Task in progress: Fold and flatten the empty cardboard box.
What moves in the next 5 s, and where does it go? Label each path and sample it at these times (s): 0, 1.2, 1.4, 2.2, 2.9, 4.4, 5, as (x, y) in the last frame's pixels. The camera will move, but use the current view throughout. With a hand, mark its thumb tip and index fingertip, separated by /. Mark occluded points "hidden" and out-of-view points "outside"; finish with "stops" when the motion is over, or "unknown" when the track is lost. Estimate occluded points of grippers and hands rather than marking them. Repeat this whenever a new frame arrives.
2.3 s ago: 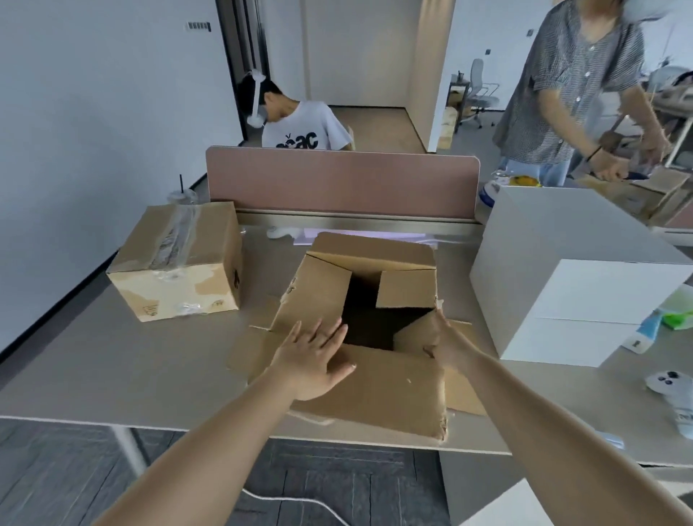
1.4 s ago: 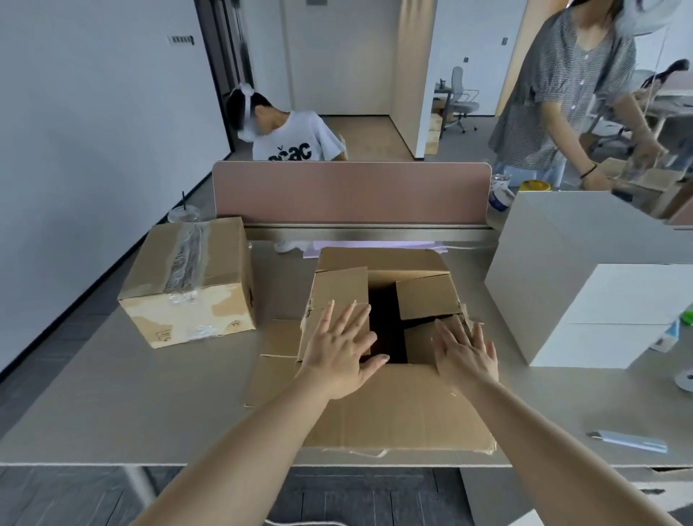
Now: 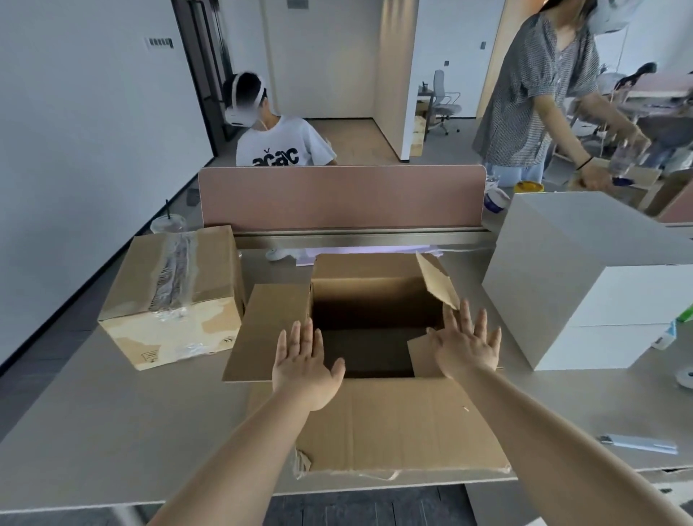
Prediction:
open brown cardboard box with loose flaps: (374, 352) (397, 357) (399, 357) (439, 366) (398, 359) (416, 360) (404, 381)
left hand: (341, 354)/(316, 323) (450, 352)/(403, 347) (457, 357)/(409, 346) (562, 393)/(551, 336) (354, 434)/(326, 365) (330, 421)/(347, 394) (336, 456)/(337, 392)
right hand: (430, 326)/(446, 302) (496, 365)/(507, 345) (495, 362)/(504, 337) (581, 328)/(566, 296) (463, 359)/(471, 350) (513, 366)/(525, 354) (511, 366)/(504, 345)

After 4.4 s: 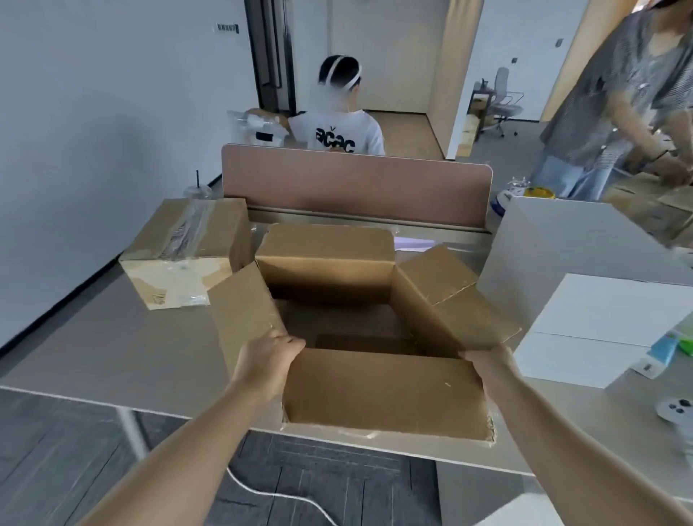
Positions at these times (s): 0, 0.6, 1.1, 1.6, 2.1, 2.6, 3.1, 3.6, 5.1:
open brown cardboard box with loose flaps: (368, 334) (349, 349) (377, 342) (345, 385) (336, 373) (328, 400) (301, 376) (298, 388) (328, 373)
left hand: (279, 370)/(299, 351) (275, 398)/(290, 348) (347, 321)/(317, 343) (300, 327)/(290, 365) (331, 351)/(304, 340) (296, 367)/(295, 383) (221, 345)/(259, 363) (171, 334)/(188, 386) (205, 356)/(201, 348)
right hand: (460, 356)/(479, 349) (453, 354)/(454, 335) (477, 354)/(475, 355) (466, 411)/(461, 402) (470, 425)/(434, 387) (354, 378)/(359, 360) (318, 339)/(331, 345) (333, 372)/(340, 363) (410, 422)/(432, 387)

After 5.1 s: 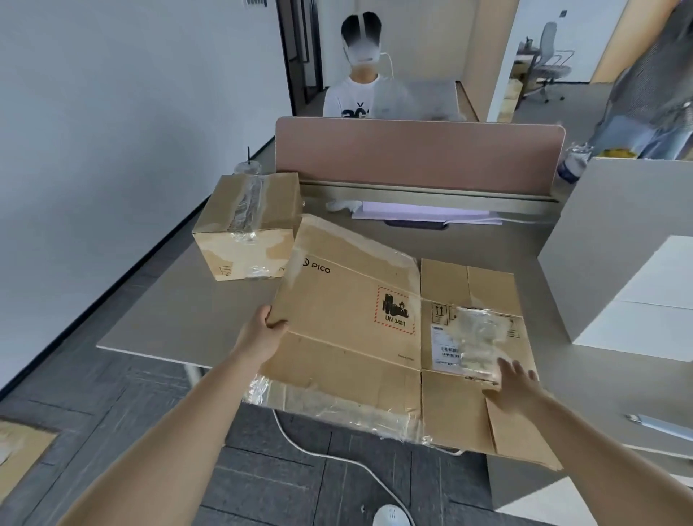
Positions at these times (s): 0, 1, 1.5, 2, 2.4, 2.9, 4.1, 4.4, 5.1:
open brown cardboard box with loose flaps: (401, 338) (402, 334) (186, 310) outside outside outside outside outside outside
left hand: (286, 320)/(280, 313) (265, 338)/(253, 332) outside outside outside outside outside outside outside
right hand: (483, 388)/(502, 355) (506, 352)/(497, 350) (305, 277)/(308, 265) (18, 326)/(24, 313) outside outside outside outside (22, 439)/(21, 432)

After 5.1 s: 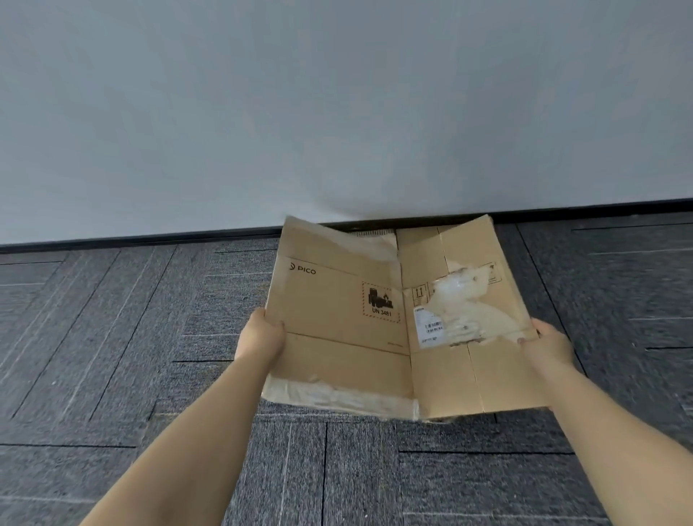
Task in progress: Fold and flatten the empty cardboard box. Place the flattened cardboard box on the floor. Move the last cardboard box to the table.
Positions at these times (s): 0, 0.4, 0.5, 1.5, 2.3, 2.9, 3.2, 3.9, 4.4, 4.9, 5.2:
open brown cardboard box with loose flaps: (401, 320) (402, 301) (402, 291) (421, 206) hidden hidden hidden hidden hidden hidden hidden
left hand: (277, 319)/(272, 316) (282, 302)/(272, 294) (286, 294)/(275, 284) (369, 191)/(348, 153) unknown
right hand: (526, 339)/(526, 320) (520, 308)/(525, 292) (518, 299)/(520, 281) (595, 219)/(599, 206) unknown

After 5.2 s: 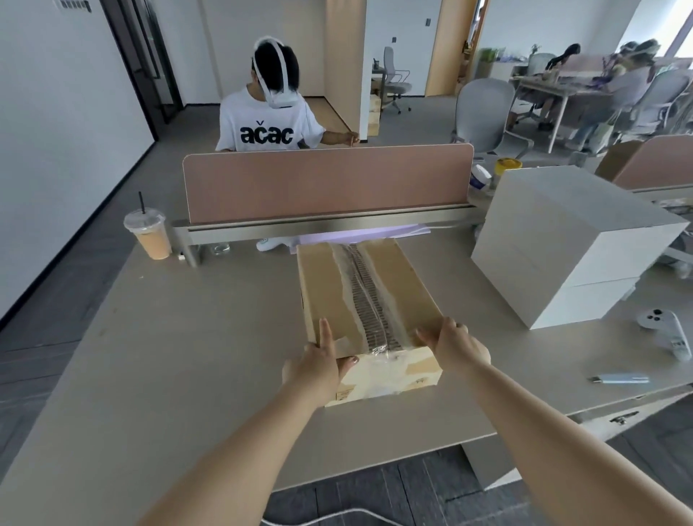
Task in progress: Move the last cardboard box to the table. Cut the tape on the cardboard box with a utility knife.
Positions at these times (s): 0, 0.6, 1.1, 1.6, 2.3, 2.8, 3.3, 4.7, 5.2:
light blue utility knife: (620, 379) (620, 379) (620, 379) (578, 357) (452, 326) (389, 363) (379, 362) (399, 360) (413, 359)
left hand: (352, 355)/(319, 316) (396, 331)/(361, 296) (547, 363)/(536, 336) (548, 347)/(534, 327) (372, 356)/(367, 327) (349, 344)/(349, 321) (332, 348)/(340, 330) (330, 348)/(346, 327) (330, 348)/(347, 325)
right hand: (421, 325)/(447, 329) (443, 327)/(462, 332) (622, 384)/(614, 372) (602, 376)/(589, 368) (448, 327)/(450, 323) (392, 368)/(395, 359) (381, 368)/(387, 358) (412, 372)/(403, 351) (439, 377)/(418, 348)

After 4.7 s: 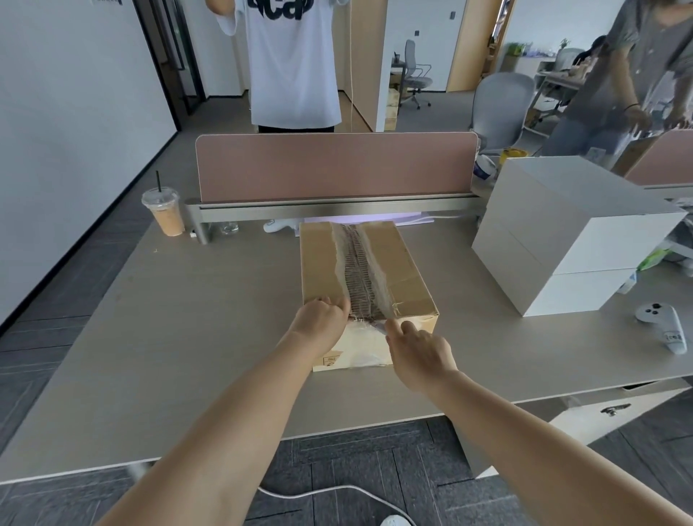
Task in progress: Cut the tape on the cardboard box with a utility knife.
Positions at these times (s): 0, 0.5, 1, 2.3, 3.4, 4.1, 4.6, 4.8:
taped brown cardboard box: (365, 293) (365, 292) (365, 292) (334, 301) (319, 323) (299, 319) (315, 316) (317, 315)
light blue utility knife: (382, 328) (395, 327) (382, 325) (400, 285) (374, 288) (388, 299) (394, 314) (390, 317)
left hand: (318, 313)/(335, 296) (318, 313)/(336, 294) (317, 316)/(334, 297) (376, 322)/(332, 286) (243, 353)/(252, 308) (306, 313)/(281, 299) (356, 326)/(318, 309) (344, 329)/(323, 309)
right hand: (393, 339)/(387, 320) (419, 345)/(401, 318) (407, 342)/(383, 314) (405, 288)/(407, 286) (383, 289)/(380, 289) (394, 298)/(386, 296) (403, 310)/(395, 314) (399, 317)/(388, 315)

